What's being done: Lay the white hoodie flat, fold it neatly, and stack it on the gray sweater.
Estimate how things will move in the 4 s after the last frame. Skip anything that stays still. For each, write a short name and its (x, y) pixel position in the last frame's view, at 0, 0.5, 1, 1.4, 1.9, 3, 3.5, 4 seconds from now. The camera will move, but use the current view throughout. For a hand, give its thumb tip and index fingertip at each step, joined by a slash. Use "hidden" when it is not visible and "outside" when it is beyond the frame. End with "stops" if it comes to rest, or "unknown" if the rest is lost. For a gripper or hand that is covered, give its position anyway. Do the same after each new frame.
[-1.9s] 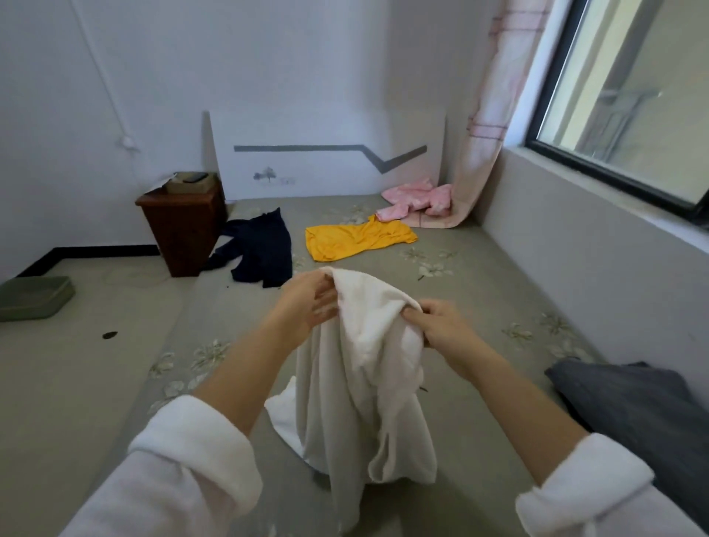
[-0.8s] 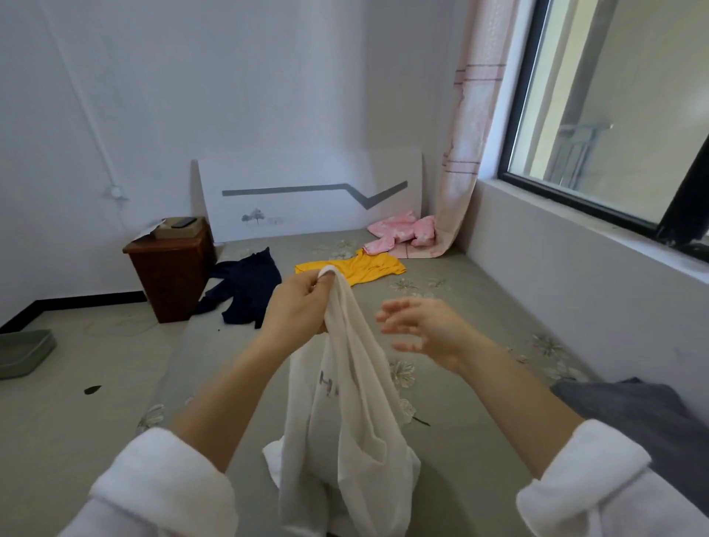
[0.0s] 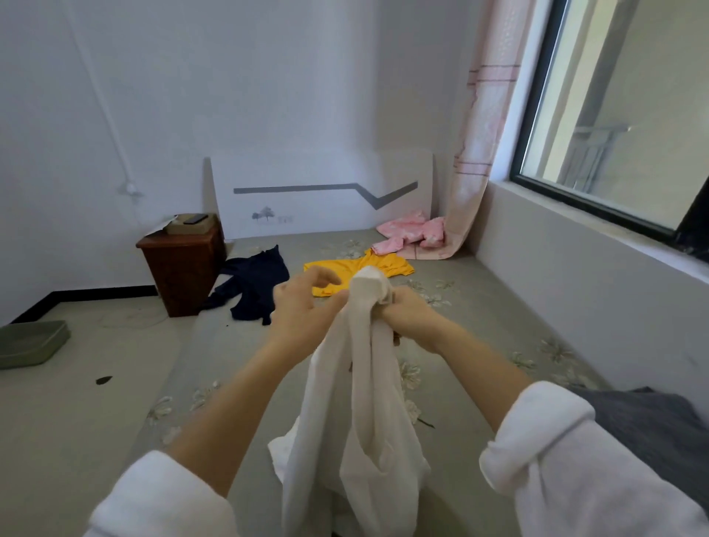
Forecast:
white hoodie sweatshirt: (354, 404) (360, 395) (368, 414) (364, 347) (348, 364) (343, 411) (345, 490) (347, 488)
left hand: (349, 289)/(342, 292) (347, 377)/(345, 396) (300, 344)/(312, 348) (269, 227)/(269, 232) (246, 245)/(252, 243) (285, 463)/(269, 483) outside (263, 469)/(246, 457)
right hand: (369, 312)/(364, 318) (404, 263)/(393, 255) (473, 305)/(465, 307) (498, 254)/(486, 261) (436, 249)/(431, 258) (432, 445)/(439, 452) outside (359, 485)/(366, 469)

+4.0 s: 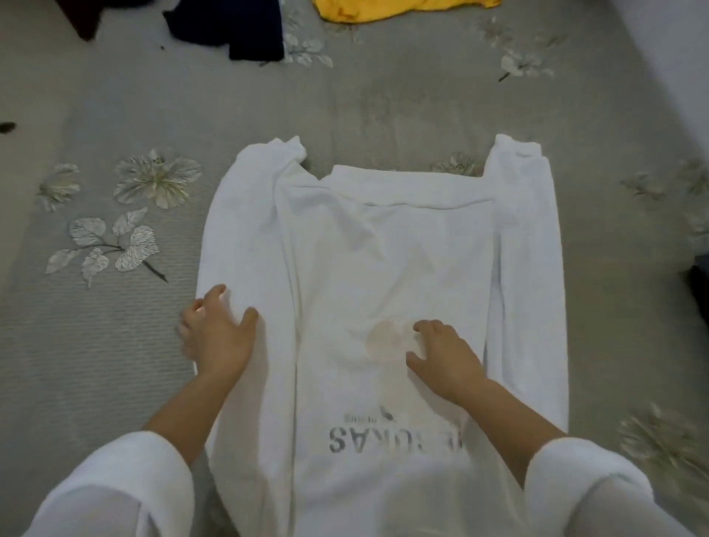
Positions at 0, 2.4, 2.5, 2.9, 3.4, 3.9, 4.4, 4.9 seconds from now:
white hoodie sweatshirt: (388, 349) (349, 281) (352, 282) (345, 288) (360, 309) (383, 325) (386, 312) (380, 312)
right hand: (407, 346)/(414, 322) (331, 197)/(344, 165) (332, 207)/(339, 172) (343, 235)/(343, 209) (498, 262)/(504, 242) (588, 302)/(593, 303) (469, 229)/(484, 237) (491, 186)/(490, 185)

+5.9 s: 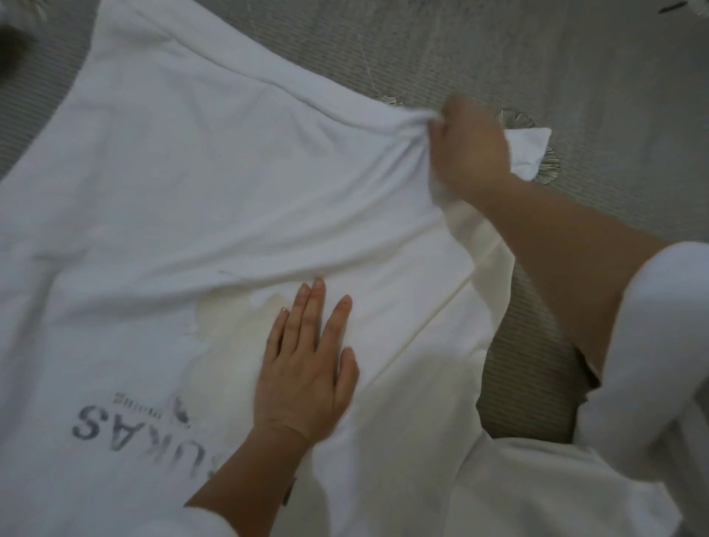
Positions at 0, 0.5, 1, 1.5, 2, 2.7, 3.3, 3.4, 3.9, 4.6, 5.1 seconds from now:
white hoodie sweatshirt: (249, 316) (247, 336) (259, 404) (284, 418) (326, 477) (233, 394) (214, 349) (221, 343) (216, 384) (117, 368) (106, 362)
left hand: (346, 347)/(339, 295) (349, 350)/(338, 295) (372, 515)/(363, 440) outside/(493, 528) outside (168, 383)/(191, 387) (174, 184)/(182, 171) (172, 226)/(180, 207) outside outside outside
right hand: (443, 110)/(450, 111) (490, 331)/(504, 322) (520, 527)/(552, 536) (645, 486)/(645, 483) outside (265, 471)/(282, 409) (308, 453)/(350, 392) (295, 451)/(338, 387) (97, 372)/(137, 302) outside outside/(20, 301)

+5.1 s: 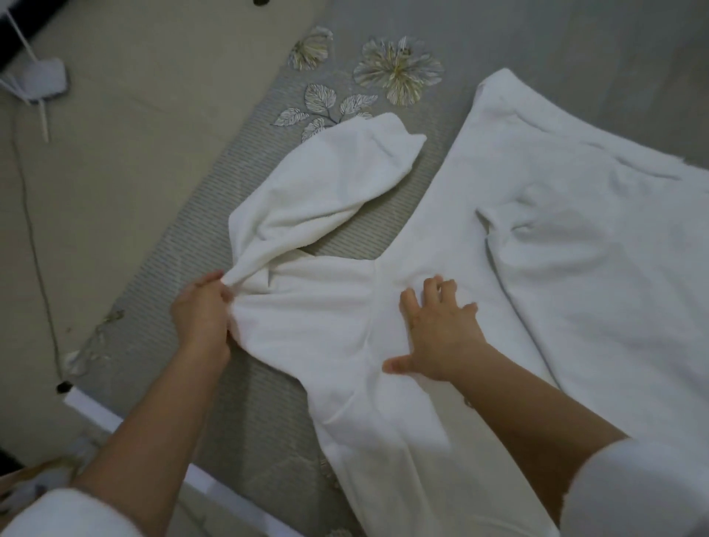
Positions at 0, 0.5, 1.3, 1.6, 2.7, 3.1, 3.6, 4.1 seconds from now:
white hoodie sweatshirt: (521, 338) (517, 340) (618, 382) (595, 377) (598, 369) (583, 368) (594, 399) (598, 406)
left hand: (230, 295)/(230, 271) (260, 182)/(268, 205) (539, 300)/(537, 231) (572, 455)/(617, 376) (517, 398)/(521, 346) (464, 359)/(446, 302) outside/(443, 470) (402, 531)/(437, 483)
right hand: (383, 363)/(408, 288) (382, 363)/(406, 289) (678, 178)/(678, 171) (687, 344)/(668, 351) (703, 345)/outside (543, 441)/(530, 399) outside/(699, 532) outside

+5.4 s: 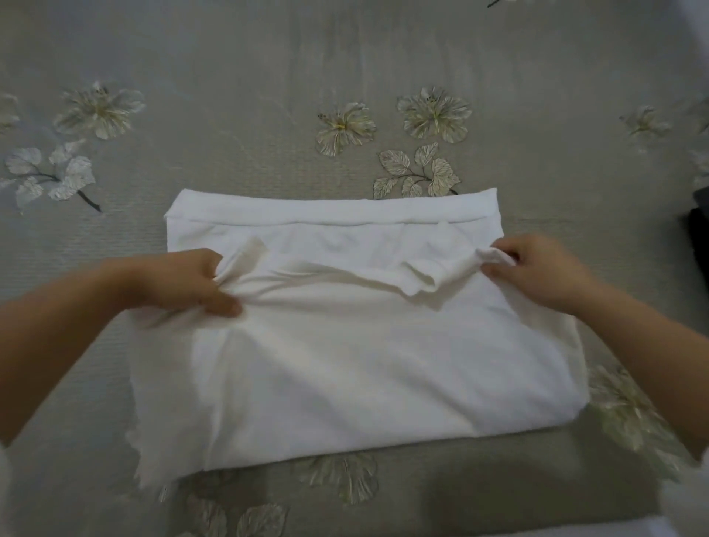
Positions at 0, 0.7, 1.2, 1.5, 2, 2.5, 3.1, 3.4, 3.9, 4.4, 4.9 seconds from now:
white hoodie sweatshirt: (354, 332) (350, 299) (377, 299) (363, 299) (342, 305) (342, 305) (248, 297) (213, 295) (224, 294) (233, 292) (244, 297)
left hand: (242, 317)/(224, 308) (258, 267)/(246, 237) (186, 331)/(177, 350) (152, 332)/(151, 357) (368, 325)/(338, 294) (405, 328)/(386, 292) (224, 274)/(262, 276) (111, 286)/(165, 287) (145, 350)/(156, 335) (147, 362)/(154, 368) (177, 390)/(132, 401)
right hand: (485, 266)/(498, 274) (398, 281)/(405, 246) (398, 327)/(396, 297) (403, 335)/(402, 305) (490, 332)/(483, 293) (503, 304)/(493, 308) (279, 263)/(273, 237) (154, 281)/(163, 243) (260, 313)/(259, 303) (306, 386)/(306, 352) (314, 355)/(329, 351)

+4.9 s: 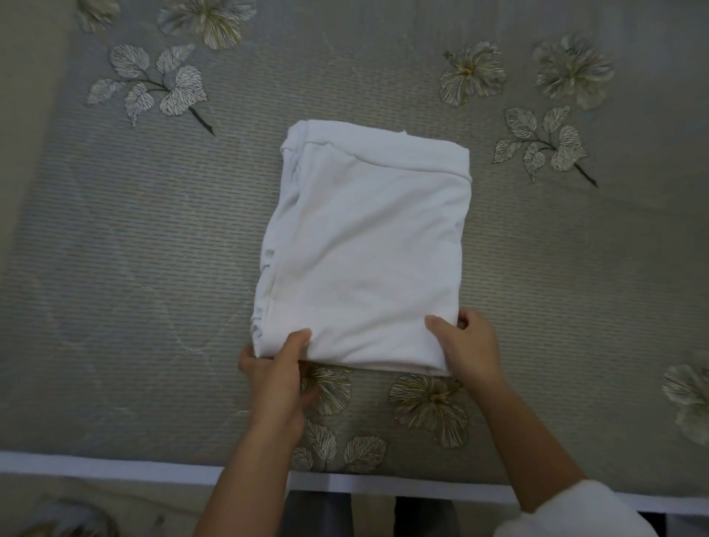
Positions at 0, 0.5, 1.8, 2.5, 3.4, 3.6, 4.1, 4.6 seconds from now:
white hoodie sweatshirt: (366, 249) (343, 277) (537, 336) outside outside outside outside outside
left hand: (307, 330)/(253, 331) (242, 286)/(173, 283) (471, 347)/(448, 314) outside outside outside outside outside
right hand: (427, 316)/(438, 313) (383, 301)/(378, 301) (687, 394)/outside outside outside outside outside outside

